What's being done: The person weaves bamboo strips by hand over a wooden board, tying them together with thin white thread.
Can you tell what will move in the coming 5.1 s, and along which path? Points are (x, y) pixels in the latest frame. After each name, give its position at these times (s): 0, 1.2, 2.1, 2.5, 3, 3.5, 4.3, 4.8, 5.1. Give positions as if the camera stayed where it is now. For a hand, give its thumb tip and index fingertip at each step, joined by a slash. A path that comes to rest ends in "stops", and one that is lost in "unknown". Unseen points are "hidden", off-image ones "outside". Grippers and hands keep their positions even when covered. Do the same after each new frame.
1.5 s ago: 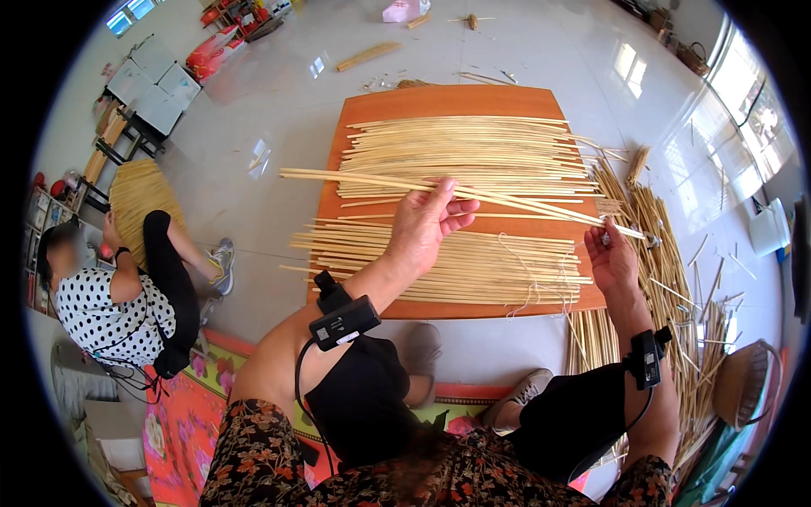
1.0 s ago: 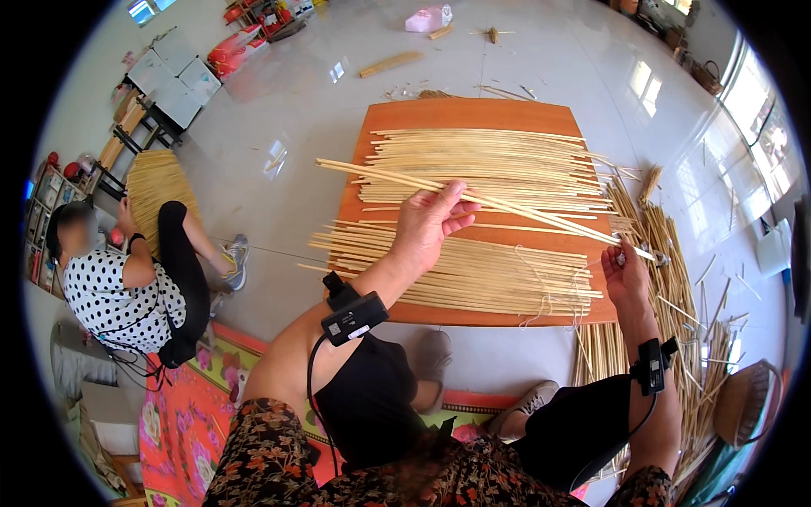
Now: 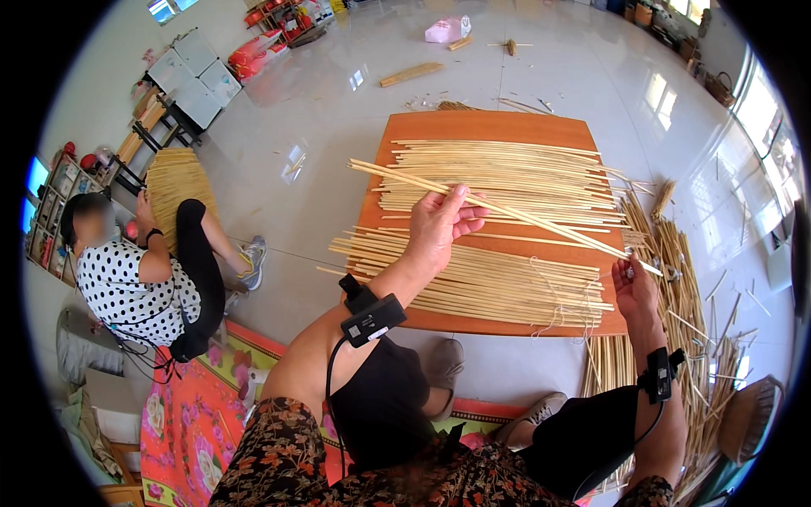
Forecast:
small bunch of long bamboo strips: (504, 209) (558, 215) (578, 226) (567, 255) (566, 238) (535, 217) (528, 211) (522, 211) (529, 208)
left hand: (462, 188)/(470, 194) (420, 175)/(427, 178) (574, 200)/(563, 202) (575, 245)/(564, 261) (588, 244)/(589, 237) (510, 202)/(519, 211) (490, 192)/(496, 195) (496, 195)/(502, 199) (464, 177)/(473, 183)
right hand: (634, 256)/(629, 258) (639, 235)/(636, 238) (630, 228)/(625, 230) (621, 238)/(609, 228) (625, 235)/(619, 238) (639, 242)/(636, 243) (642, 247)/(636, 247) (642, 250)/(637, 250) (643, 253)/(638, 254)

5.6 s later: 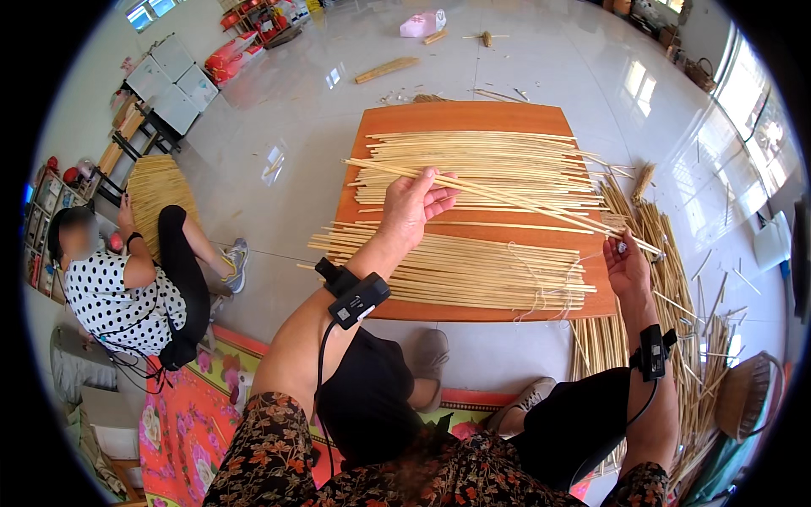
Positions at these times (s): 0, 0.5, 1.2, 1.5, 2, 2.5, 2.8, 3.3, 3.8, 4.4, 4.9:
small bunch of long bamboo strips: (504, 198) (504, 194) (506, 195) (495, 196) (499, 197) (519, 199) (526, 199) (522, 196) (517, 197) (499, 193) (506, 191)
left hand: (432, 169)/(442, 175) (434, 166)/(440, 174) (432, 167)/(439, 169) (429, 164)/(437, 166) (433, 170)/(438, 169) (414, 166)/(418, 166) (413, 164)/(417, 164) (420, 163)/(426, 164) (423, 167)/(429, 166) (444, 173)/(450, 176) (418, 160)/(431, 165)
right hand: (626, 232)/(621, 235) (624, 235)/(621, 238) (621, 232)/(619, 236) (615, 233)/(613, 239) (616, 232)/(613, 235) (613, 223)/(607, 224) (619, 222)/(611, 223) (620, 223)/(615, 224) stops

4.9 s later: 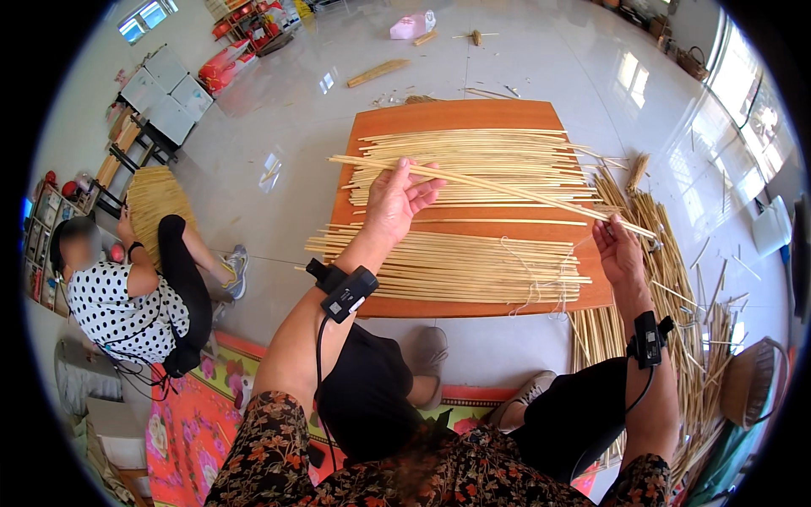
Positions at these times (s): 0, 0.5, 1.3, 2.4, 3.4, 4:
left hand: (405, 160)/(418, 164) (390, 156)/(397, 154) (392, 156)/(398, 155) (395, 156)/(401, 156) (402, 162)/(410, 162) (405, 164)/(409, 162)

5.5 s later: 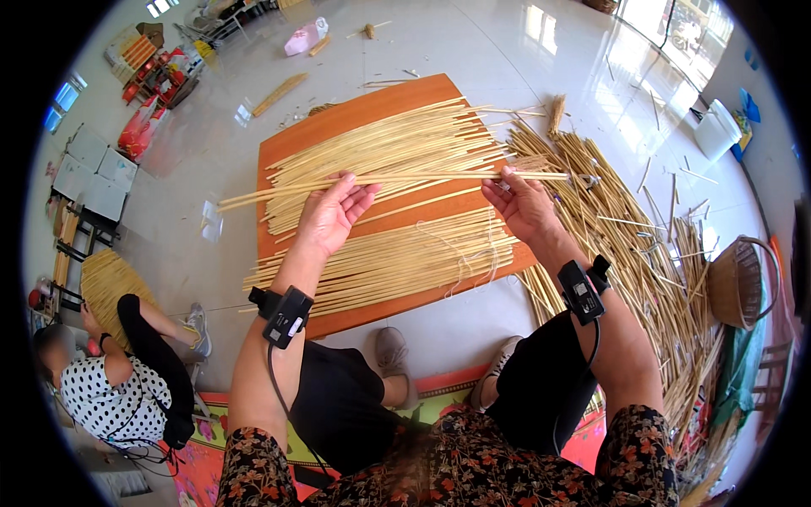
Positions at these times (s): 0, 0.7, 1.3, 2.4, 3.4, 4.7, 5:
small bunch of long bamboo strips: (393, 177) (413, 165) (417, 155) (374, 157) (426, 154) (421, 165) (408, 154)
left hand: (349, 175)/(354, 175) (358, 162)/(361, 160) (367, 151)/(370, 149) (390, 149)/(395, 152) (328, 102)/(320, 66) (428, 178)/(431, 164) (394, 159)/(406, 164)
right hand: (506, 169)/(503, 171) (495, 164)/(494, 164) (495, 159)/(493, 159) (505, 165)/(500, 167) (500, 150)/(499, 151) (493, 157)/(493, 161) (506, 159)/(503, 158)

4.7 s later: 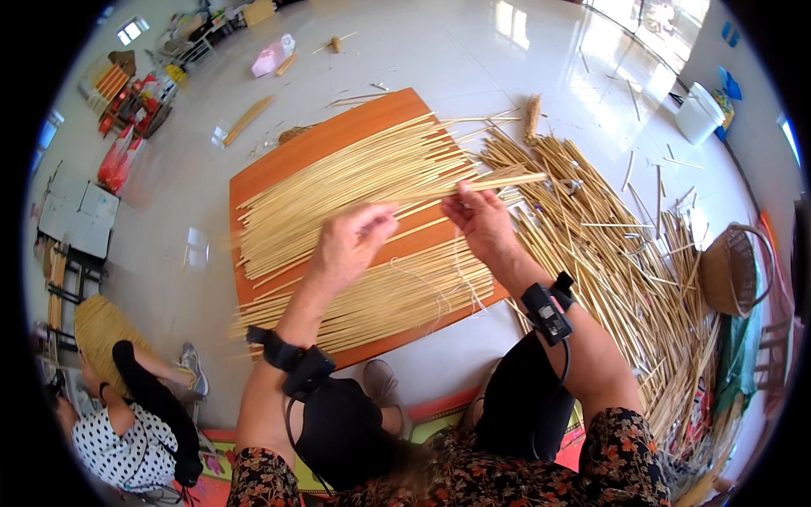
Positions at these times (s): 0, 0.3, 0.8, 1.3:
small bunch of long bamboo strips: (387, 203) (373, 191) (362, 197) (360, 194)
left hand: (393, 223)/(395, 206) (356, 204)/(369, 206) (321, 196)/(332, 195) (316, 193)/(329, 192)
right hand: (463, 186)/(463, 190) (478, 185)/(475, 185) (483, 188)/(479, 186) (491, 187)/(488, 192)

